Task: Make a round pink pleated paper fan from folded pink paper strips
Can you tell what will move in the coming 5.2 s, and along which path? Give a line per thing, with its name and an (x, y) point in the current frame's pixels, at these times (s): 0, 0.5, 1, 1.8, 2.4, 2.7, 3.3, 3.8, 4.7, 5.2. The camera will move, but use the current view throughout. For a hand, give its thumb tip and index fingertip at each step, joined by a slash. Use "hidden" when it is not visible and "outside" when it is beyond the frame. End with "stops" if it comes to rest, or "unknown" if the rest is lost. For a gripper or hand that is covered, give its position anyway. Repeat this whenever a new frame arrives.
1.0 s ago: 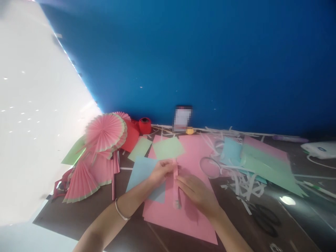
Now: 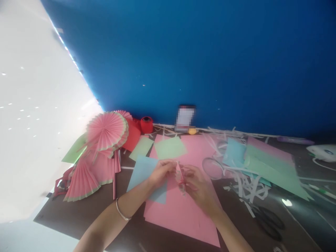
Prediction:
small pink pleated paper with green edge: (180, 178) (178, 177) (179, 174) (180, 173) (180, 172) (182, 174) (184, 171) (185, 173) (183, 173) (182, 172)
left hand: (178, 162)/(180, 169) (178, 163)/(181, 168) (179, 165)/(179, 174) (179, 184)/(182, 161) (185, 190)/(182, 165) (181, 178)/(181, 169) (182, 175)/(178, 168) (182, 176)/(175, 169) (183, 174)/(175, 168) (183, 175)/(172, 167)
right hand: (182, 182)/(179, 183) (181, 182)/(179, 185) (182, 178)/(179, 182) (184, 178)/(180, 178) (183, 178)/(181, 181) (185, 178)/(182, 179) (190, 174)/(190, 172) (191, 173)/(190, 174) (189, 174)/(187, 172) (190, 173)/(188, 175)

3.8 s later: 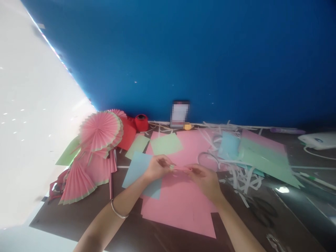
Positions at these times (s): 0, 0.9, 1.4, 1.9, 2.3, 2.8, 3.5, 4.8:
small pink pleated paper with green edge: (180, 169) (178, 168) (177, 168) (177, 171) (177, 162) stops
left hand: (177, 172)/(170, 165) (178, 170)/(171, 164) (178, 171)/(167, 163) (177, 171)/(162, 163) (174, 167)/(171, 161) (159, 155)/(163, 154) (73, 169)/(76, 165) (113, 162)/(116, 153)
right hand: (187, 168)/(186, 169) (185, 169)/(183, 167) (185, 169)/(183, 171) (185, 171)/(184, 175) (183, 171)/(181, 164) (186, 167)/(184, 167) (191, 168)/(190, 167) (200, 164)/(193, 163)

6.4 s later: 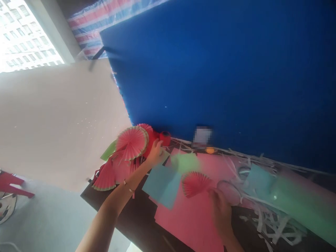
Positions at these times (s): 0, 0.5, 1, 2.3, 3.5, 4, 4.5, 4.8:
red thread spool: (165, 139) (174, 144) (196, 181) (199, 184) (198, 181) (198, 174) stops
black-handled scissors: outside outside outside outside hidden outside outside (235, 240)
left hand: (162, 150)/(163, 141) (175, 145)/(168, 135) (192, 173)/(196, 167) (204, 193)/(201, 171) (203, 198)/(199, 165) (197, 186)/(205, 162) (192, 183)/(203, 160) (193, 184)/(204, 161)
right hand: (210, 191)/(208, 189) (221, 191)/(216, 187) (197, 188)/(204, 173) (224, 198)/(222, 200) (268, 239)/(266, 241) outside outside outside

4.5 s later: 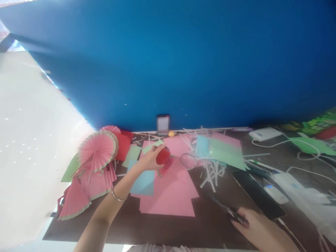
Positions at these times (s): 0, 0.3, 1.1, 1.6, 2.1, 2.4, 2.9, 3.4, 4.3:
black-handled scissors: (230, 211) (194, 192) (178, 182) (178, 182) (176, 182) (177, 182) (175, 183) (172, 181) (171, 182)
right hand: (235, 216)/(238, 219) (202, 198)/(206, 200) (183, 186)/(187, 189) (183, 185)/(185, 188) (181, 186)/(186, 190) (182, 186)/(185, 189) (180, 187)/(185, 191) (176, 185)/(181, 189) (174, 186)/(179, 191)

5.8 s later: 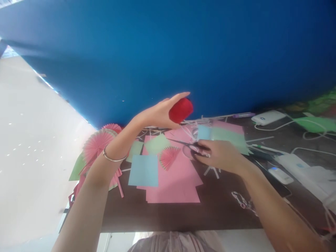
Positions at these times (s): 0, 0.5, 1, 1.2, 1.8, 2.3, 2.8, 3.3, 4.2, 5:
red thread spool: (181, 110) (183, 104) (183, 104) (181, 102) (181, 103) (181, 103) (183, 104) (183, 105) (178, 103) (139, 134)
black-handled scissors: hidden (186, 142) (190, 142) (190, 142) (188, 141) (189, 141) (189, 141) (190, 141) (197, 149) (224, 175)
left hand: (186, 129)/(194, 96) (187, 119)/(196, 89) (187, 115)/(193, 86) (185, 117)/(193, 86) (184, 117)/(192, 86) (183, 116)/(191, 87) (185, 118)/(194, 87) (185, 120)/(194, 87) (180, 118)/(185, 86) (146, 140)/(143, 133)

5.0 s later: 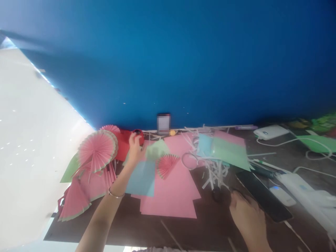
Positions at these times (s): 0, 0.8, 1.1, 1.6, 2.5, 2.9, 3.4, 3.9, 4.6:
black-handled scissors: (225, 193) (217, 183) stops
left hand: (145, 145)/(142, 138) (167, 164)/(168, 166) (160, 162)/(163, 158) (165, 172)/(164, 166) (161, 173)/(165, 172) (162, 175)/(165, 174) (162, 175)/(165, 174) (164, 176)/(166, 175) (158, 178)/(162, 177)
right hand: (230, 194)/(218, 189) (176, 161)/(174, 164) (178, 158)/(177, 161) (170, 150)/(167, 150) (175, 172)/(172, 173) (173, 172)/(172, 168) (170, 173)/(173, 172) (168, 175)/(166, 172) (173, 171)/(171, 173)

